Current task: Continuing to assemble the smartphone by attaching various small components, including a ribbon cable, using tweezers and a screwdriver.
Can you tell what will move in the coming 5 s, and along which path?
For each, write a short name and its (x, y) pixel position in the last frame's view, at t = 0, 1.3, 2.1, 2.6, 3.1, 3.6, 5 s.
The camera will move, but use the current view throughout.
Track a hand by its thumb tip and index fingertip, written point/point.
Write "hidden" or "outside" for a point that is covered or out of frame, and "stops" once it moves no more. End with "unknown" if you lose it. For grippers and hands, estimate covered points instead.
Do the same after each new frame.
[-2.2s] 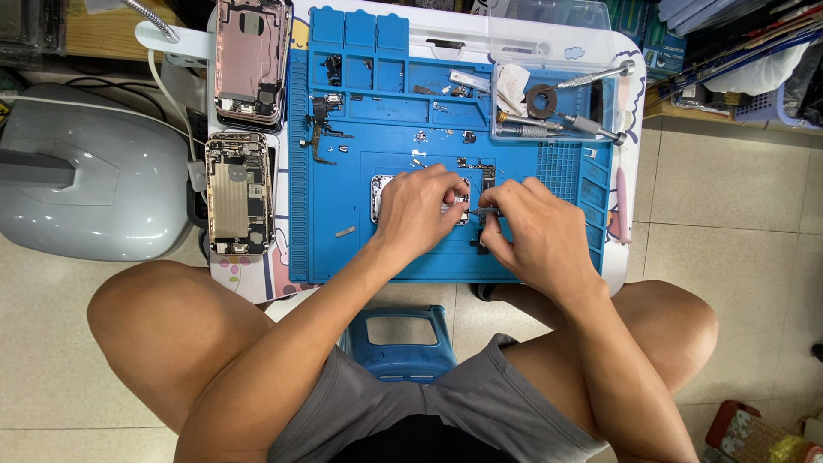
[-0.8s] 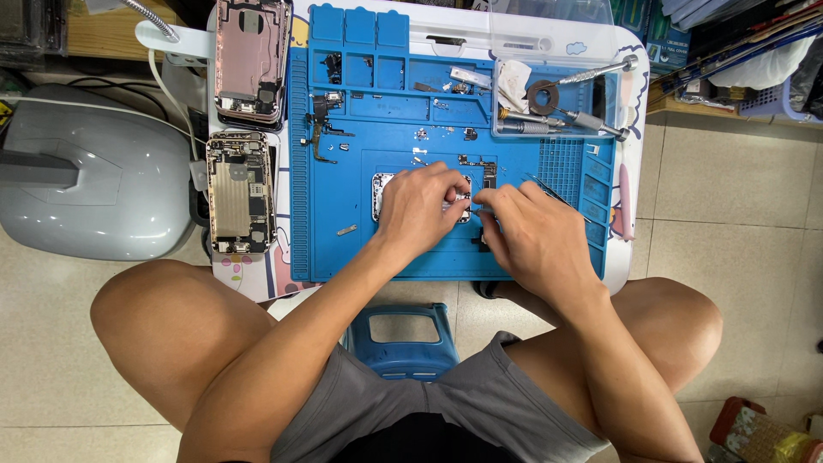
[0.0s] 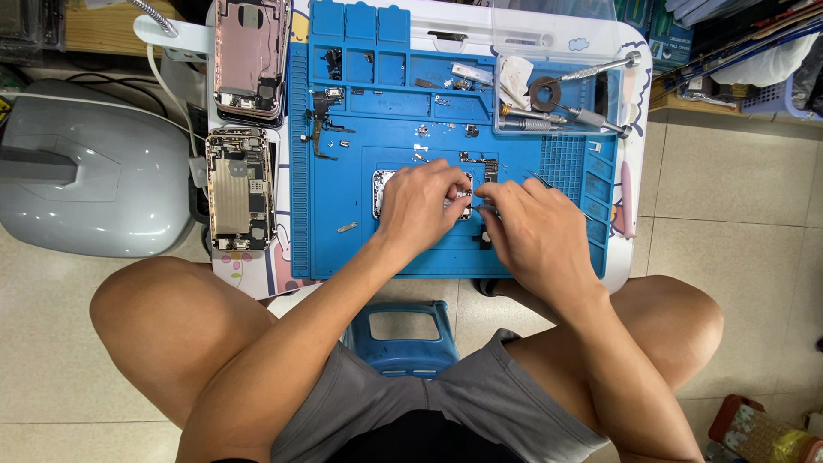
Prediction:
left hand: (462, 202)/(463, 193) (460, 200)/(462, 195) (462, 220)/(464, 203) stops

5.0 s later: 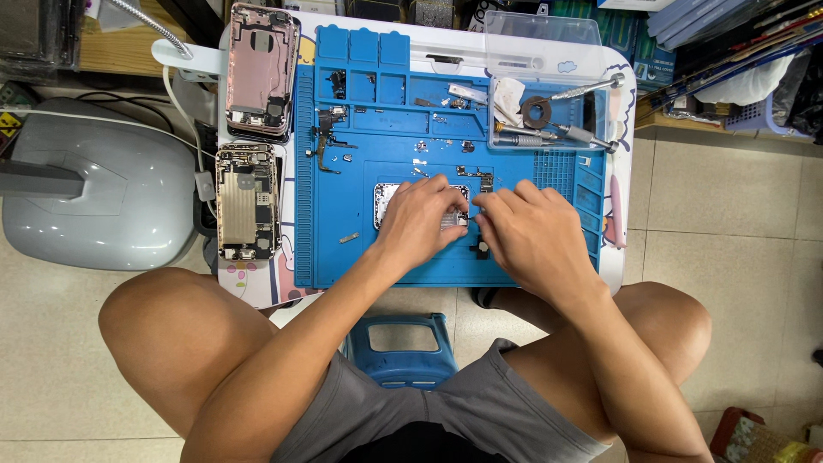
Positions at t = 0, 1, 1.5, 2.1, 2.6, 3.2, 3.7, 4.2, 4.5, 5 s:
left hand: (461, 232)/(459, 214) (462, 232)/(462, 217) (474, 231)/(469, 223) (488, 221)/(473, 227) (496, 213)/(484, 213) (502, 218)/(492, 222) (495, 222)/(492, 222) (495, 219)/(480, 221) (503, 223)/(491, 220) (493, 222)/(492, 217)
right hand: (484, 214)/(487, 212) (482, 213)/(489, 219) (485, 210)/(488, 212) (491, 214)/(469, 195) (491, 186)/(468, 183) (490, 196)/(479, 196) (491, 203)/(484, 209) stops

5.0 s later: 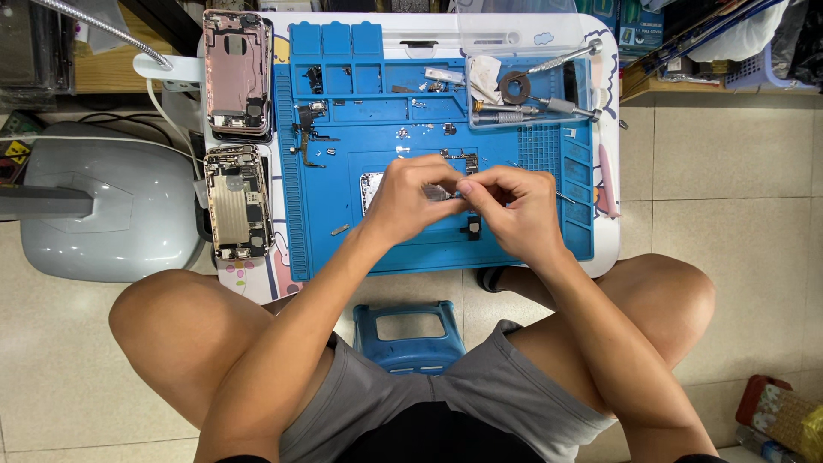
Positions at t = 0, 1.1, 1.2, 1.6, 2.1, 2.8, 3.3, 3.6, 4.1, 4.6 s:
left hand: (475, 198)/(473, 193) (448, 215)/(447, 197) stops
right hand: (467, 180)/(457, 184) (470, 192)/(474, 194) (470, 189)/(475, 193) (469, 193)/(470, 198) (462, 190)/(464, 188) (464, 189)/(474, 196) stops

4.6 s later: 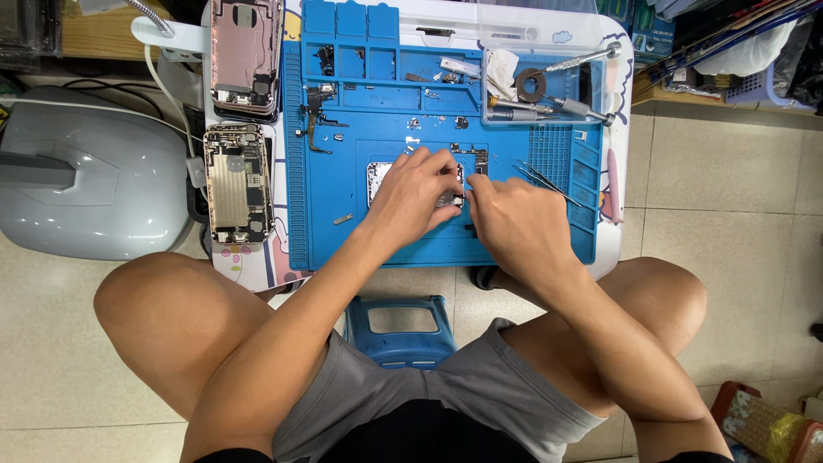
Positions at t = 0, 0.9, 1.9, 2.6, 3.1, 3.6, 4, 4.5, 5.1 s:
blue precision screwdriver: hidden (534, 181) (583, 115) (592, 87) (588, 88) (597, 89) stops
right hand: (478, 192)/(483, 191) (527, 173)/(524, 170) (588, 125)/(584, 108) (597, 94)/(591, 82) (595, 96)/(587, 83) (624, 88)/(621, 74) (615, 96)/(618, 81) (625, 93)/(632, 73) (579, 169)/(583, 153)

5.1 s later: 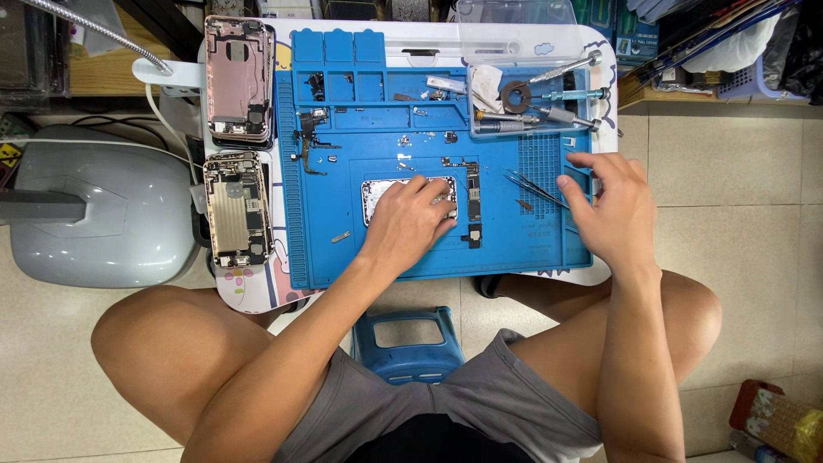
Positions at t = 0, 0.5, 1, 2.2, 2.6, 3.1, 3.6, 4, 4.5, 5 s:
dark metal tweezers: (539, 192) (539, 192) (539, 192) (539, 192) (539, 192) (539, 192) (539, 192) (539, 192) (533, 188) (512, 171)
left hand: (449, 220)/(447, 212) (449, 219)/(446, 213) (449, 219)/(447, 211) (451, 222)/(447, 212) (445, 222)/(441, 211) (314, 131)/(302, 123) (307, 141)/(293, 130) (302, 131)/(297, 120) (392, 175)/(393, 172) (414, 212)/(416, 197)
right hand: (565, 177)/(569, 161) (540, 188)/(542, 168) (531, 190)/(534, 171) (513, 201)/(515, 181) (508, 203)/(511, 181) (503, 202)/(505, 179) (505, 203)/(507, 180) (503, 203)/(506, 180) (525, 187)/(534, 171) (494, 174)/(491, 167)

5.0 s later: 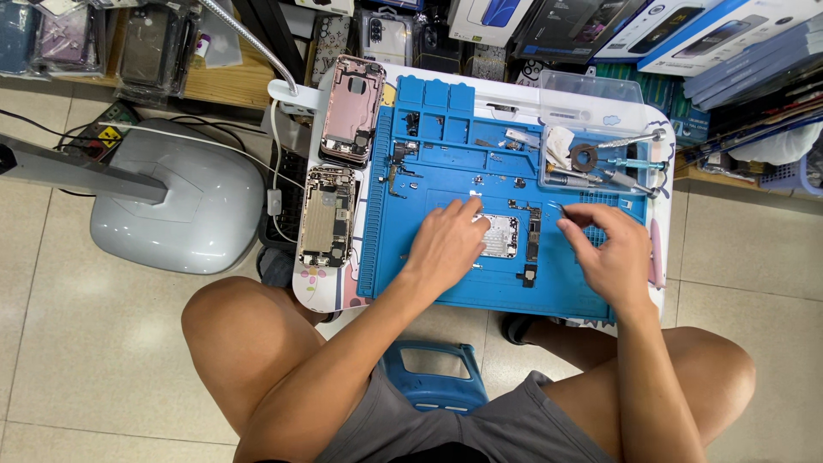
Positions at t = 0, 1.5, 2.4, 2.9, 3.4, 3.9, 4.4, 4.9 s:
silver phone back housing: (476, 234) (473, 233) (492, 222) (489, 234) (499, 217) (504, 263) (500, 279) (503, 277)
dark metal tweezers: (581, 219) (468, 154) (598, 232) (586, 249) (590, 245) (588, 246) (554, 252) (558, 250)
left hand: (477, 242)/(481, 229) (471, 244)/(478, 237) (513, 247)/(524, 215) (513, 249)/(533, 216) (518, 214)/(537, 192) (510, 228)/(518, 203) (507, 245)/(516, 224) (507, 228)/(512, 225)
right hand: (563, 219)/(561, 212) (460, 150)/(453, 146) (584, 228)/(581, 222) (571, 237)/(571, 228) (575, 234)/(574, 225) (575, 234)/(573, 224) (546, 240)/(539, 240) (547, 240)/(540, 239)

